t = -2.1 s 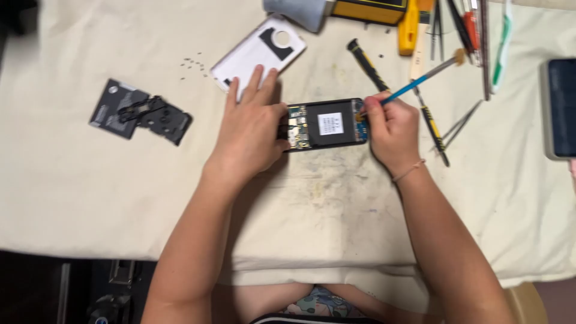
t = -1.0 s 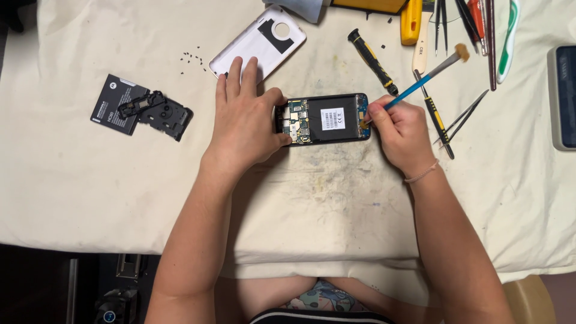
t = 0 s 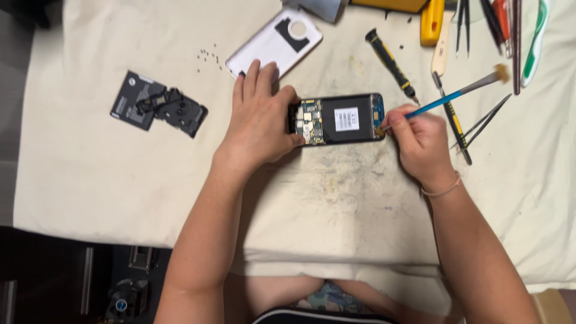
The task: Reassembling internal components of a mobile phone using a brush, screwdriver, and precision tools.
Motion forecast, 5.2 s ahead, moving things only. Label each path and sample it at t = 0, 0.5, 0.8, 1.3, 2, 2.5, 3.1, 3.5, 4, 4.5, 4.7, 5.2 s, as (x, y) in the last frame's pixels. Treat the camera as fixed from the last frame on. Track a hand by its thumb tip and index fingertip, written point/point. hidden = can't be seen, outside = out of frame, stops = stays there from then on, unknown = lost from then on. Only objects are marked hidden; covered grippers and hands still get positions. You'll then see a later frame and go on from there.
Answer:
opened phone body: (337, 121) (337, 121) (343, 131) (357, 122) (362, 127) (362, 133) (347, 143) stops
blue double-ended brush: (441, 102) (444, 106) (460, 79) (490, 61) (482, 80) stops
narrow black speaker cover: (159, 101) (159, 101) (159, 101) (159, 101) (159, 101) (159, 101) (159, 101) (159, 101) (151, 85) (284, 152) (276, 147) (276, 147)
left hand: (303, 143)/(293, 102) (300, 145)/(297, 100) (303, 154)/(296, 104) (327, 117)/(326, 85) (354, 111)/(359, 102) (351, 114)/(351, 79) (337, 130)/(339, 97) (220, 62)/(202, 22) (135, 102)/(150, 84) (267, 140)/(274, 144) (246, 95)/(257, 85) (262, 98)/(222, 42)
right hand: (394, 112)/(385, 128) (392, 112)/(383, 127) (429, 109)/(433, 136) (446, 95)/(490, 71) (390, 113)/(383, 105) (384, 114)/(381, 109) (403, 95)/(414, 81) (407, 95)/(411, 88) (472, 75)/(476, 64) (465, 93)/(473, 86) (495, 91)/(502, 76) (404, 84)/(419, 71)

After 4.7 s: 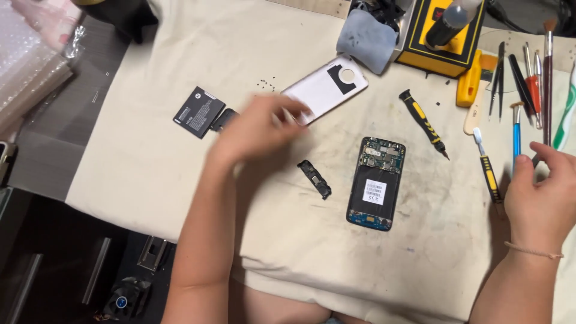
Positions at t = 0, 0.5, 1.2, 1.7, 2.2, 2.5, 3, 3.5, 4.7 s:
black and yellow screwdriver: (423, 123) (423, 123) (494, 109) (360, 64) (345, 63) (356, 61) (473, 154) (469, 157) (473, 154)
white phone back cover: (324, 89) (324, 89) (282, 48) (196, 58) (203, 57) stops
left hand: (300, 125)/(309, 118) (309, 129)/(286, 79) (233, 77)/(230, 64) (188, 84)/(178, 83) (195, 83)/(180, 80) (198, 81)/(183, 80) (213, 63)/(207, 59) (401, 164)/(397, 161) (394, 163)/(393, 163)
right hand: (525, 158)/(532, 146) (438, 138)/(453, 129) (468, 143)/(479, 136) (323, 76)/(324, 76) (311, 82)/(311, 83) (321, 77)/(322, 79) (430, 144)/(435, 144) (422, 150)/(427, 147) (429, 147)/(433, 148)

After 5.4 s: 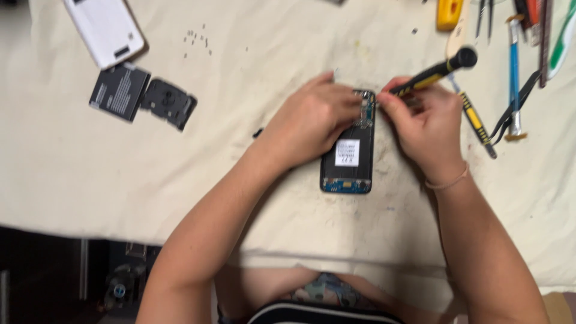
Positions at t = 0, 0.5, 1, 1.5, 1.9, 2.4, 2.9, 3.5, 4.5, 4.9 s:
black and yellow screwdriver: (430, 76) (419, 86) (408, 94) (410, 88) (411, 92) (408, 92) (408, 96) hidden (400, 103) (395, 103)
left hand: (354, 123)/(366, 114) (420, 82)/(452, 71) (378, 115)/(456, 72) (362, 116)/(447, 65) (365, 115)/(448, 70) (359, 115)/(446, 68) (367, 107)/(451, 68) (379, 87)/(453, 71) (384, 86)/(451, 68) (377, 85)/(448, 68)
right hand: (378, 94)/(385, 90) (396, 101)/(388, 104) (397, 97)/(400, 89) (386, 90)/(415, 86) (385, 86)/(411, 82) (396, 96)/(398, 76) (387, 91)/(406, 94) (394, 98)/(396, 78) (399, 97)/(398, 81) (396, 96)/(397, 85)

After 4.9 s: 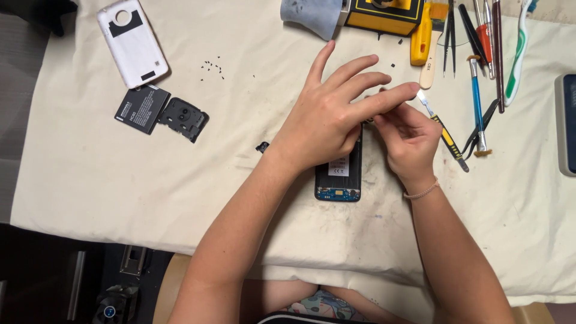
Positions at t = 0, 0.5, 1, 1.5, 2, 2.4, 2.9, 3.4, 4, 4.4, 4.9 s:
opened phone body: (339, 167) (339, 167) (326, 148) (338, 152) stops
black and yellow screwdriver: (376, 118) (396, 120) (414, 122) (346, 54) (278, 36) (282, 38) (390, 71) (392, 102) stops
left hand: (360, 102)/(411, 88) (359, 111)/(413, 96) (324, 127)/(330, 94) (349, 164)/(317, 97) (337, 160)/(317, 102) (333, 160)/(315, 105) (328, 125)/(312, 109) (331, 118)/(331, 93) (333, 112)/(333, 104) (332, 110)/(333, 104) (327, 109)/(329, 105)
right hand: (378, 115)/(379, 106) (372, 115)/(389, 107) (376, 117)/(393, 115) (312, 51)/(318, 35) (254, 59)/(254, 60) (256, 62)/(255, 62) (346, 69)/(350, 67) (352, 99)/(350, 94) (350, 101)/(347, 97) stops

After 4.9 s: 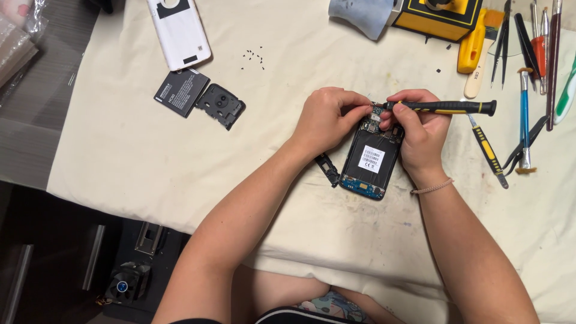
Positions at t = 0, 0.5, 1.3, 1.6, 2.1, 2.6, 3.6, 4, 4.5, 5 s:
black and yellow screwdriver: (439, 107) (441, 101) (446, 100) (442, 98) (441, 93) (429, 90) (404, 89) (405, 94) (403, 89) hidden
left hand: (368, 109)/(371, 104) (366, 113)/(368, 110) (368, 113)/(370, 109) (367, 114)/(368, 110) (369, 135)/(370, 95) (369, 135)/(368, 100) (376, 85)/(422, 68) (384, 81)/(431, 67) (379, 78)/(425, 62) (400, 80)/(435, 67)
right hand: (394, 102)/(392, 100) (392, 99)/(392, 103) (398, 95)/(398, 102) (391, 97)/(394, 103) (395, 91)/(395, 100) (387, 92)/(386, 102) (380, 96)/(394, 93) (377, 96)/(395, 93) (383, 96)/(385, 91) (384, 101)/(386, 80)

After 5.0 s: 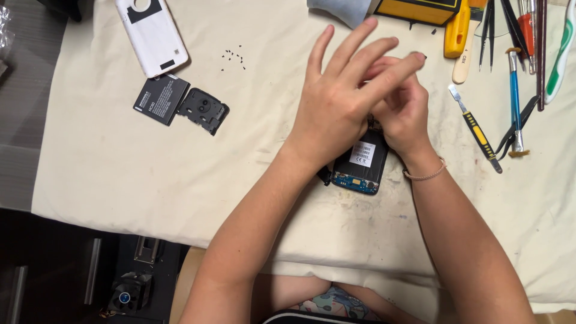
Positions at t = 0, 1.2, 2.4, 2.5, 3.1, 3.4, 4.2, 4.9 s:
blue double-ended brush: (516, 102) (516, 102) (516, 102) (516, 102) (515, 83) (573, 70) (436, 144) (474, 117)
black and yellow screwdriver: hidden (392, 80) (422, 67) (444, 67) (422, 94) stops
narrow black speaker cover: (324, 176) (324, 176) (324, 176) (324, 170) (324, 135) (349, 102) (353, 105) (345, 88)
left hand: (381, 74)/(416, 59) (367, 80)/(412, 53) (353, 123)/(343, 110) (343, 155)/(345, 128) (329, 146)/(324, 136) (344, 94)/(362, 105) (358, 79)/(380, 94) (347, 62)/(368, 68)
right hand: (367, 96)/(369, 73) (360, 90)/(378, 95) (368, 77)/(365, 89) (390, 65)/(376, 83) (495, 92)/(517, 90) (558, 53)/(561, 62) (393, 112)/(387, 105) (440, 134)/(494, 151)

